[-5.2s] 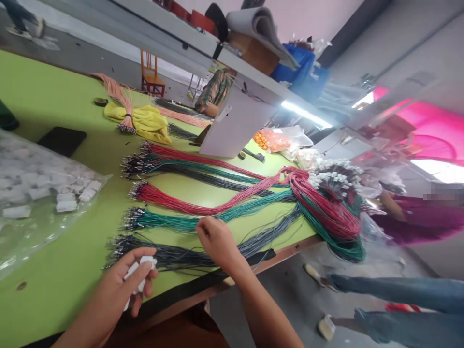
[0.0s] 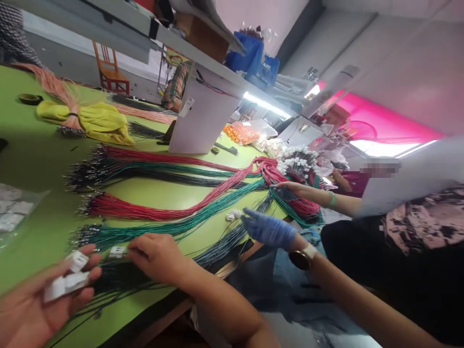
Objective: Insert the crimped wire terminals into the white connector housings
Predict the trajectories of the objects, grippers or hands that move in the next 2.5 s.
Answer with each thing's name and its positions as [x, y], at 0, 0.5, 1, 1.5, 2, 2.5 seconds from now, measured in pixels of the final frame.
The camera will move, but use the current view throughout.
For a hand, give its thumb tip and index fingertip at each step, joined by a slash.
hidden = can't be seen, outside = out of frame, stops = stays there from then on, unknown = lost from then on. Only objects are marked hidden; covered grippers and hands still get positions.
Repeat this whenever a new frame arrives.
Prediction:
handful of white connector housings: [57, 261] [62, 273] [82, 289] [87, 290] [88, 284] [90, 287]
white connector housing with dark wire: [117, 252] [117, 247] [134, 234] [111, 286] [102, 279] [113, 271]
right hand: [127, 254]/[128, 250] [156, 242]/[152, 247] [170, 238]/[167, 244] [151, 260]/[155, 260] [100, 300]/[96, 306] [133, 260]/[132, 257]

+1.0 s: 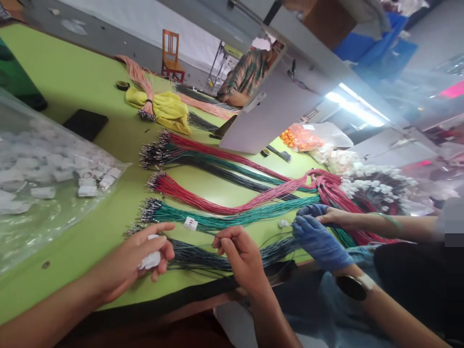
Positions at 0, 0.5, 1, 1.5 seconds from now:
white connector housing with dark wire: [191, 223] [172, 264] [172, 258] [172, 250]
left hand: [169, 235]/[173, 228] [178, 264]/[177, 260] [176, 252]/[178, 250] [174, 243]/[176, 244]
right hand: [223, 238]/[219, 243] [205, 253]/[207, 254] [182, 281]/[177, 285] [189, 247]/[187, 244]

